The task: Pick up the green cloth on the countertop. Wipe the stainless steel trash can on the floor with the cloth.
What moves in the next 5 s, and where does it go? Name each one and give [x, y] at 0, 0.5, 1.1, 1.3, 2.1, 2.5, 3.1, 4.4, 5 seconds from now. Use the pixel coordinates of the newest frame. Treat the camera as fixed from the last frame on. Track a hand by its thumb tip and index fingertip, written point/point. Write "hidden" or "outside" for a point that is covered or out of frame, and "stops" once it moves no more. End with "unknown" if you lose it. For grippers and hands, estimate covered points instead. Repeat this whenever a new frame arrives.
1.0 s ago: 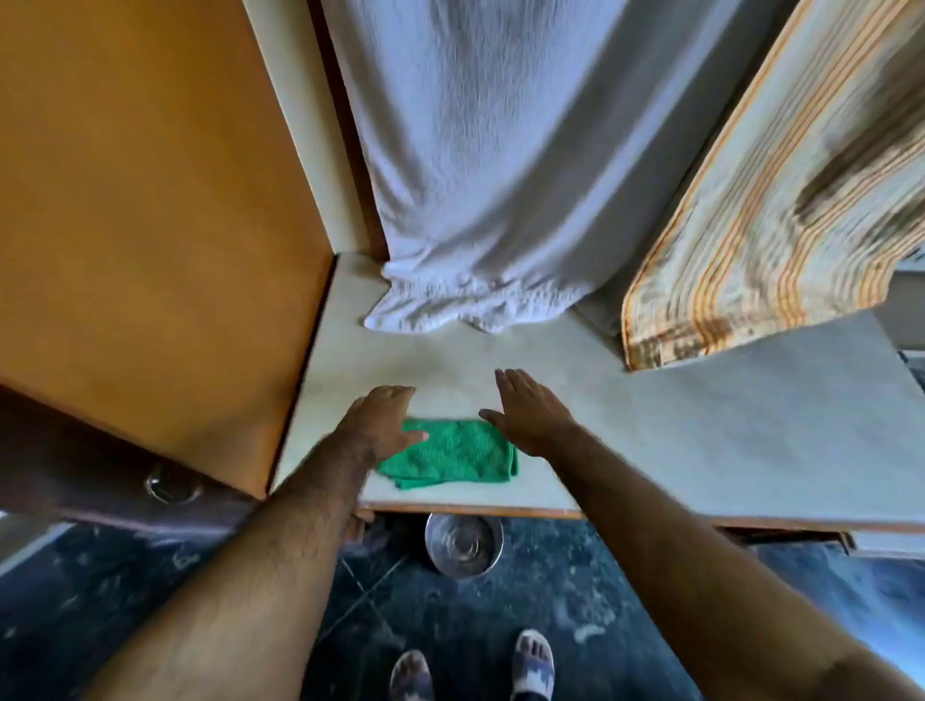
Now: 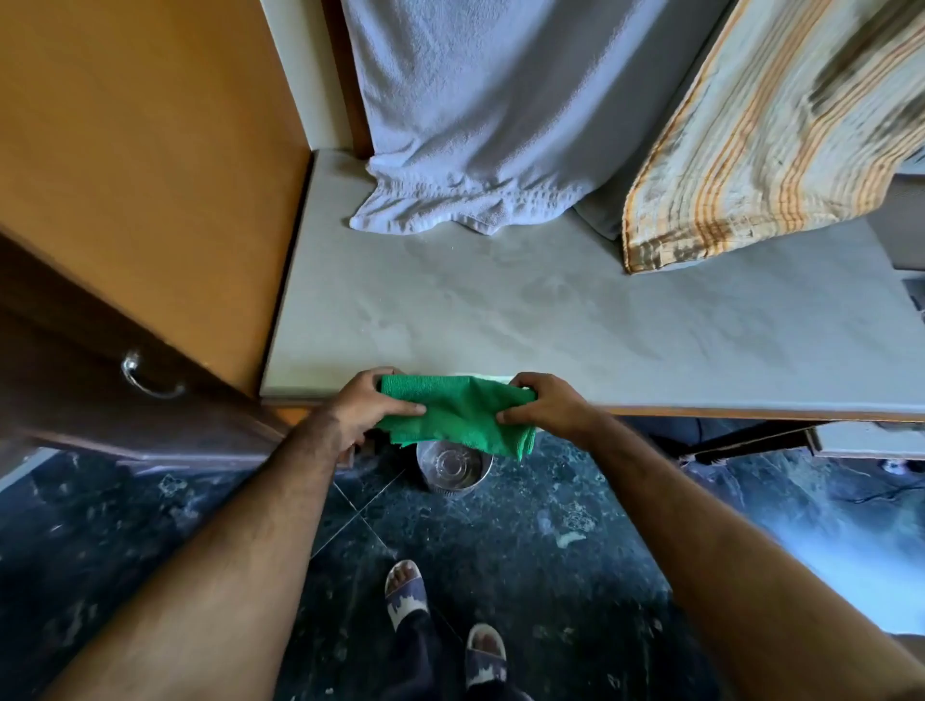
green cloth: [457, 412] [428, 514] [390, 516] [397, 506] [426, 473] [446, 455] [457, 455] [406, 499] [434, 479]
perforated stainless steel trash can: [454, 463] [454, 463] [454, 463] [451, 466] [445, 482] [447, 483] [444, 486] [441, 502] [436, 491]
left hand: [429, 416]/[405, 380] [409, 495]/[391, 488] [391, 503]/[396, 501] [397, 489]/[403, 489] [417, 457]/[421, 458] [444, 444]/[446, 439] [458, 443]/[460, 445] [407, 485]/[400, 489] [438, 480]/[432, 472]
right hand: [502, 421]/[506, 405] [453, 525]/[443, 502] [432, 516]/[442, 481] [462, 497]/[460, 481] [446, 485]/[453, 486] [460, 484]/[463, 487] [463, 478]/[467, 484] [464, 510]/[465, 497] [469, 518]/[466, 504]

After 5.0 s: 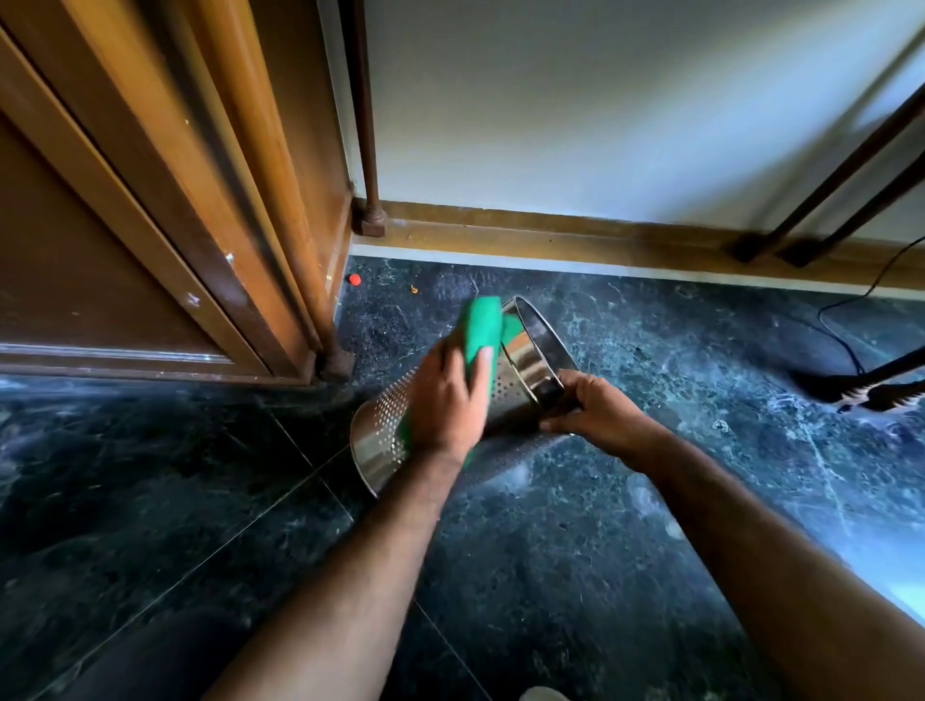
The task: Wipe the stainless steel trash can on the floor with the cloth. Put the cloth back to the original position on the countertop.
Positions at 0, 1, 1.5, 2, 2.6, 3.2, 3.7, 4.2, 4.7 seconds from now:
green cloth: [470, 354] [430, 410] [478, 348] [423, 417] [415, 365] [404, 363] [465, 217] hidden hidden
perforated stainless steel trash can: [465, 402] [486, 415] [502, 428] [492, 388] [502, 350] [514, 332] stops
left hand: [479, 350]/[462, 347] [436, 380]/[423, 397] [479, 305]/[486, 329] [423, 365]/[428, 380] [391, 335]/[403, 333] [378, 331]/[396, 334] [438, 108]/[347, 180] unknown
right hand: [544, 434]/[535, 405] [518, 350]/[528, 352] [521, 406]/[513, 376] [489, 393]/[490, 365] [483, 378]/[489, 359] [431, 352]/[455, 340] [569, 228]/[495, 202] unknown

